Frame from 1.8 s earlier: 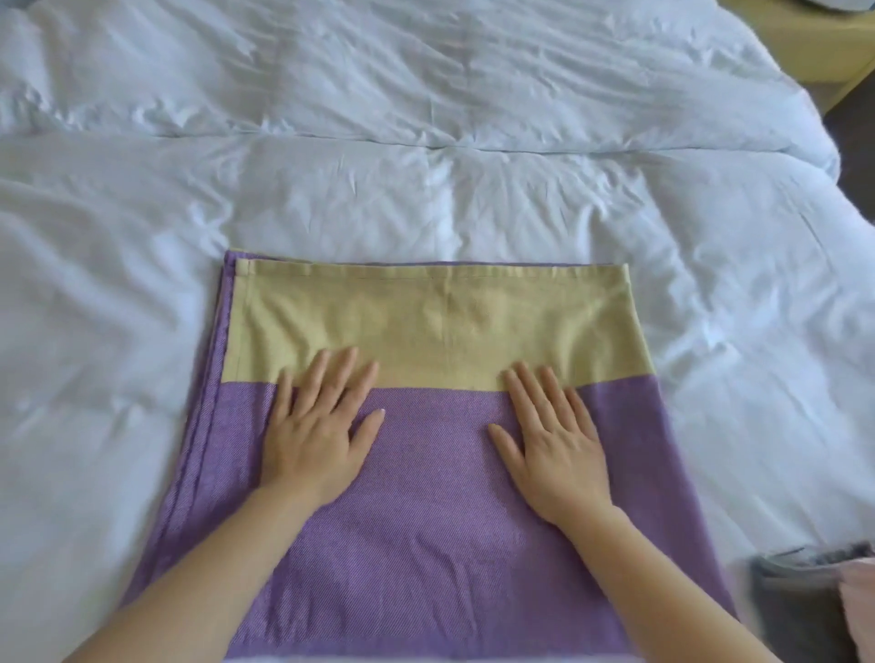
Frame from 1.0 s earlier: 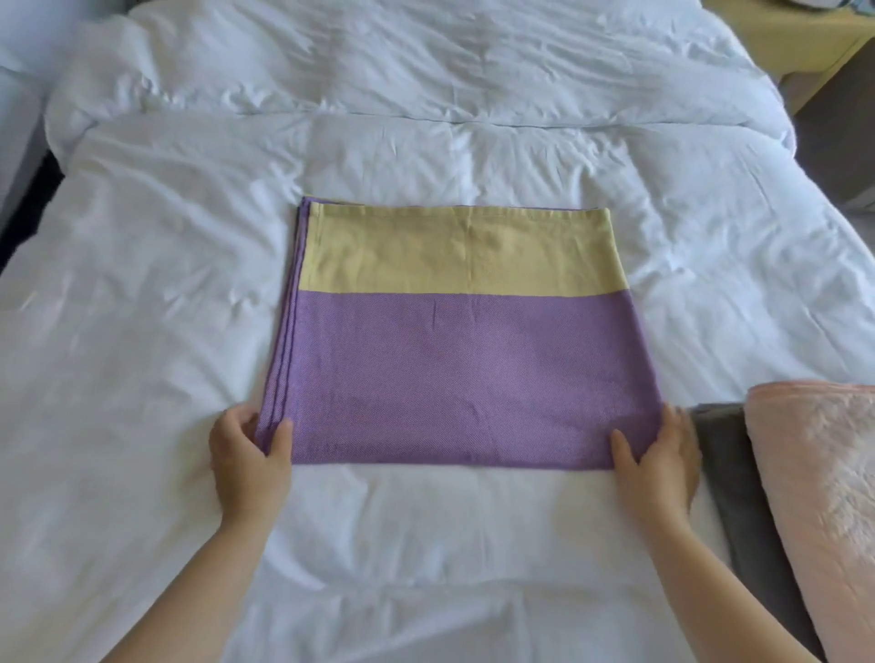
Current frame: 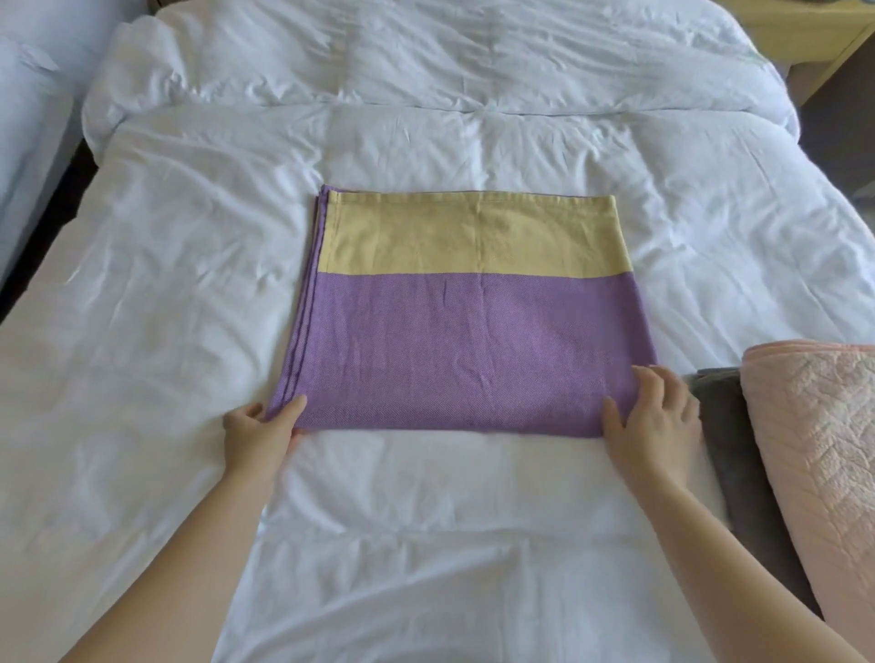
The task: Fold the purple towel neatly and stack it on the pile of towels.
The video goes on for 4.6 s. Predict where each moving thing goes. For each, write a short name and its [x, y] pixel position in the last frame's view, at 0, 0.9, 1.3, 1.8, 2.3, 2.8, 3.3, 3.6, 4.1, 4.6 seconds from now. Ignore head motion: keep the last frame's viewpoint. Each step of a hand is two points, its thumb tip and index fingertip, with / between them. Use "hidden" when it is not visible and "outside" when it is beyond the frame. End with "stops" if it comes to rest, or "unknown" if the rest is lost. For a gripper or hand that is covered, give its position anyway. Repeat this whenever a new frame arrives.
purple towel with yellow band: [472, 314] [550, 307] [555, 317] [549, 324] [550, 335] [546, 339] [544, 334] [544, 334] [551, 327] [561, 507]
left hand: [300, 400]/[285, 406] [608, 437]/[623, 400] [482, 438]/[498, 397] [519, 338]/[504, 302] [531, 271]/[522, 240] [494, 193]/[481, 197] [529, 209]/[530, 191] [535, 253]/[520, 224] [510, 384]/[495, 347] [505, 604]/[479, 535]
right hand: [610, 403]/[636, 374] [649, 365]/[634, 376] [662, 403]/[668, 376] [625, 316]/[638, 307] [603, 221]/[617, 205] [613, 189]/[617, 191] [594, 209]/[603, 184] [595, 296]/[613, 267] [640, 392]/[656, 367] [665, 629]/[689, 582]

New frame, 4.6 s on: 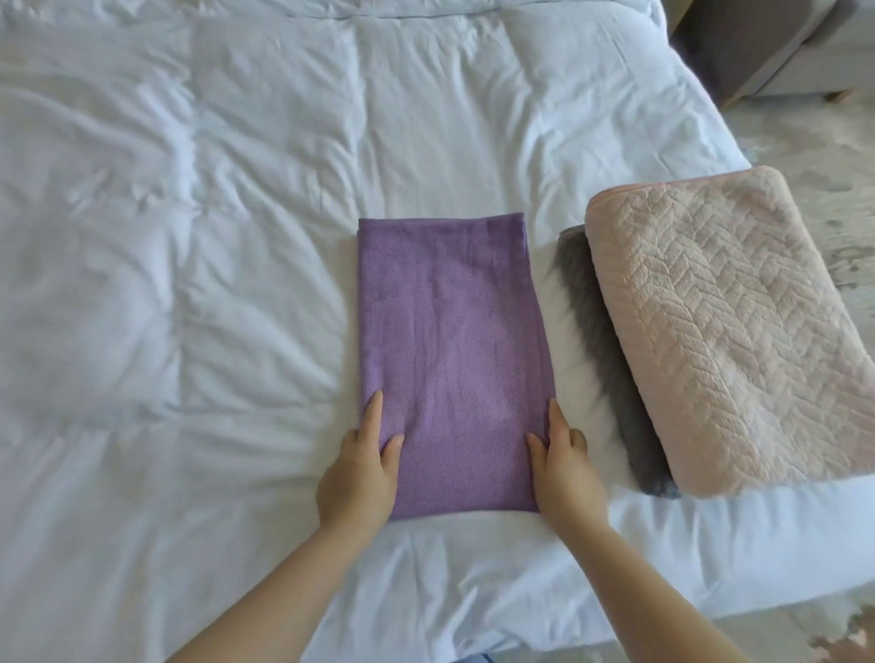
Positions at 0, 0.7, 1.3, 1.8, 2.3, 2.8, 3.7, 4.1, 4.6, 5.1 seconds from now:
purple towel with yellow band: [455, 366] [457, 374] [667, 300] [763, 327] [779, 328] [763, 364] [749, 355] [724, 339] [747, 338] [747, 338]
left hand: [397, 432]/[371, 385] [393, 345]/[380, 319] [576, 168]/[570, 92] [693, 283]/[658, 265] [737, 375]/[708, 364] [696, 429]/[667, 425] [653, 186]/[629, 203] [591, 202]/[560, 203] [715, 277]/[679, 237] [765, 392]/[732, 335]
right hand: [531, 431]/[553, 397] [507, 350]/[514, 328] [841, 228]/[845, 170] outside/[847, 274] outside/[854, 368] [867, 407]/[871, 418] [804, 187]/[783, 206] [763, 183]/[759, 199] [772, 275]/[768, 232] [821, 374]/[817, 317]

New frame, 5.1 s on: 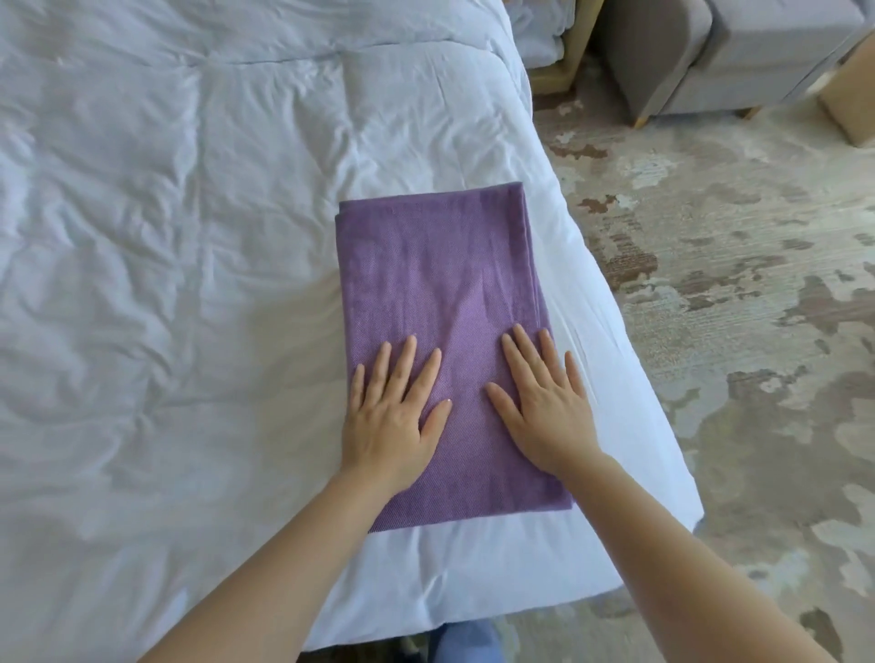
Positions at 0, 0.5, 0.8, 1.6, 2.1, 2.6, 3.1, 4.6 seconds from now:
purple towel with yellow band: [448, 353] [450, 357] [466, 348] [500, 338] [474, 317] [464, 322] [484, 316] [511, 360]
pile of folded pink and gray towels: hidden hidden hidden [424, 432] [377, 356] [364, 339] [410, 401] [426, 431]
left hand: [443, 401]/[430, 349] [410, 399]/[350, 358] [422, 367]/[389, 354] [443, 324]/[423, 354] [414, 288]/[422, 324] [415, 350]/[393, 375] [430, 357]/[452, 381] [418, 235]/[406, 234]
right hand: [489, 383]/[506, 331] [521, 412]/[550, 392] [553, 377]/[570, 367] [582, 417]/[577, 426] [483, 424]/[487, 425] [530, 424]/[523, 429] [530, 402]/[547, 401] [650, 437]/[650, 448]

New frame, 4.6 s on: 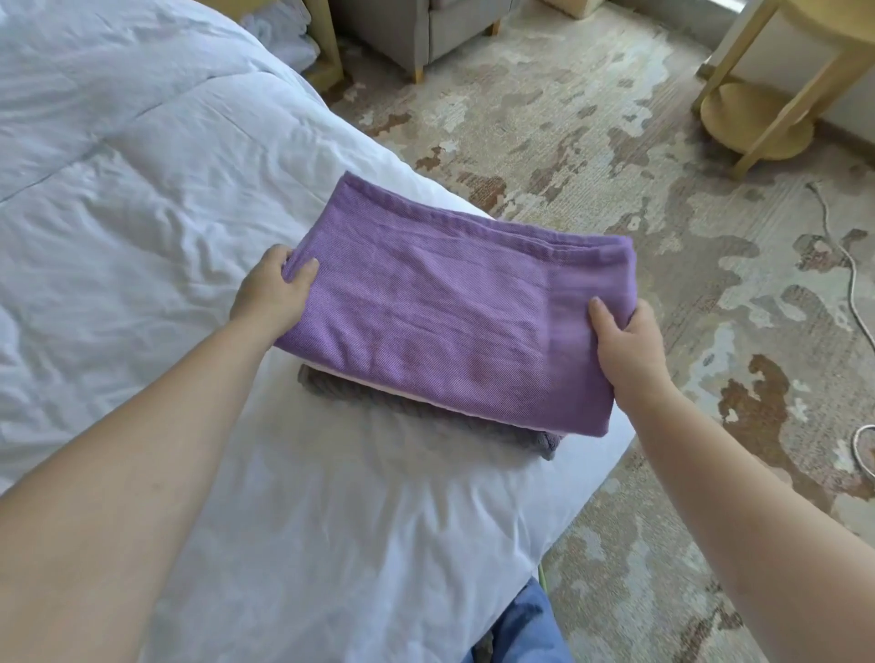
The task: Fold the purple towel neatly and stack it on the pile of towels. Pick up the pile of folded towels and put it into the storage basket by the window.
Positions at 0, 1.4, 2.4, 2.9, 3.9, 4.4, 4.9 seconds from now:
purple towel with yellow band: [458, 312] [461, 293] [456, 309] [447, 321] [445, 332] [440, 335] [440, 339]
pile of folded pink and gray towels: [427, 414] [427, 414] [427, 414] [427, 414] [427, 414] [423, 424] [451, 459]
left hand: [312, 257]/[300, 264] [330, 156]/[326, 162] [325, 244]/[306, 278] [312, 261]/[299, 281] [372, 282]/[362, 248] [361, 280]/[353, 300] [323, 286]/[338, 320]
right hand: [594, 297]/[598, 306] [628, 220]/[635, 214] [599, 294]/[594, 316] [580, 324]/[587, 334] [527, 319]/[557, 292] [524, 332]/[570, 333] [560, 311]/[555, 349]

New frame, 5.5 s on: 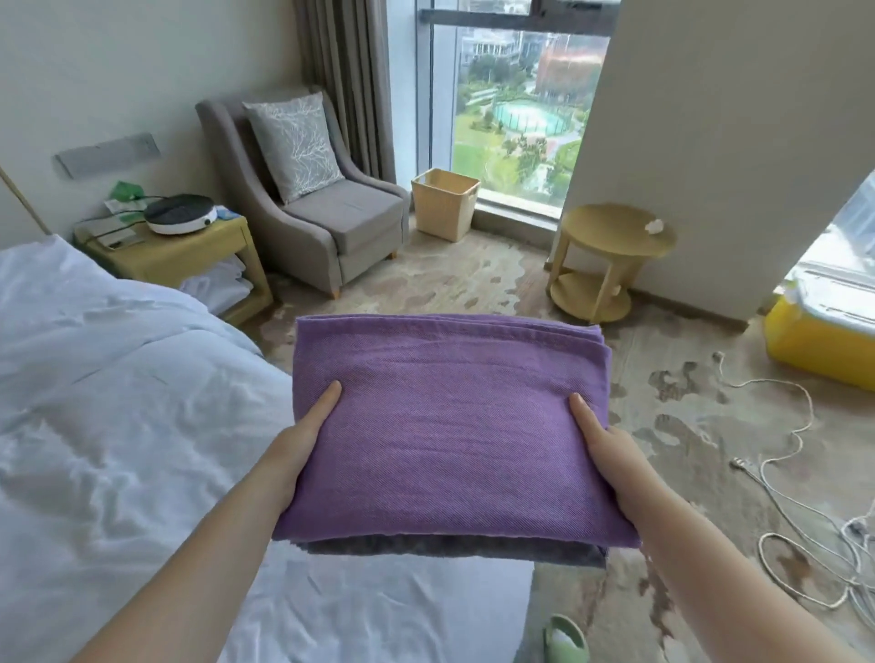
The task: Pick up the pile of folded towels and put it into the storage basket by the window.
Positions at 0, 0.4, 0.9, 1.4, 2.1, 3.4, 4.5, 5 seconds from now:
purple towel with yellow band: [454, 428] [603, 298] [587, 240] [524, 168] [484, 120] [452, 91] [449, 165] [446, 186]
pile of folded pink and gray towels: [451, 547] [642, 351] [614, 265] [534, 177] [488, 121] [448, 90] [438, 170] hidden
left hand: [340, 377]/[347, 403] [532, 263]/[510, 289] [535, 208]/[510, 235] [482, 144]/[473, 165] [454, 99]/[447, 123] [432, 74]/[430, 91] [437, 157]/[433, 167] [435, 181]/[433, 187]
right hand: [572, 393]/[566, 430] [692, 281]/[677, 308] [650, 224]/[642, 250] [567, 157]/[567, 178] [514, 110]/[513, 128] [474, 86]/[474, 98] [463, 161]/[467, 169] [458, 184]/[463, 187]

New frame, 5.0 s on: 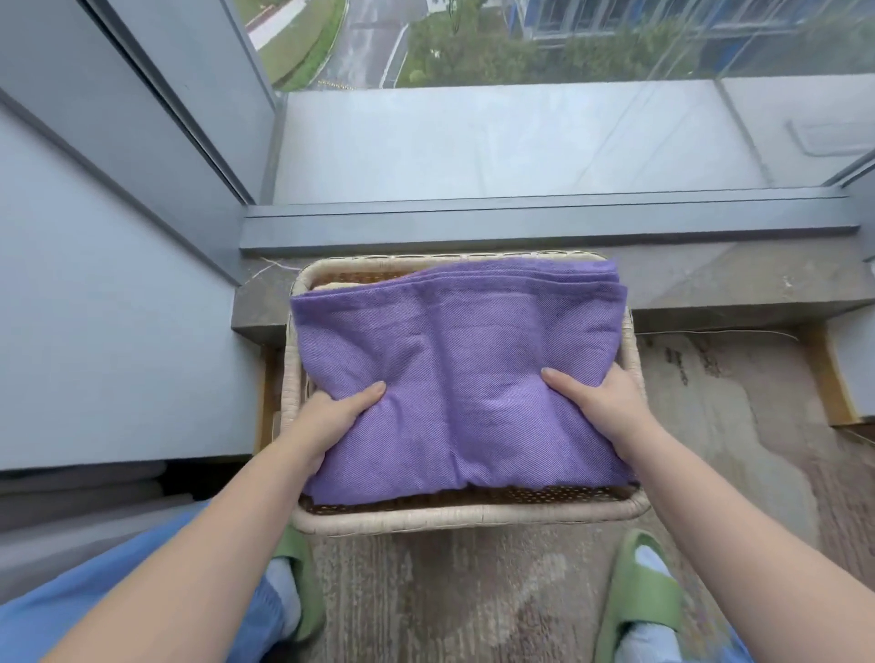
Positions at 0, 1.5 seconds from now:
left hand: [389, 387]/[373, 385] [389, 447]/[379, 343]
right hand: [543, 373]/[558, 357] [524, 437]/[521, 333]

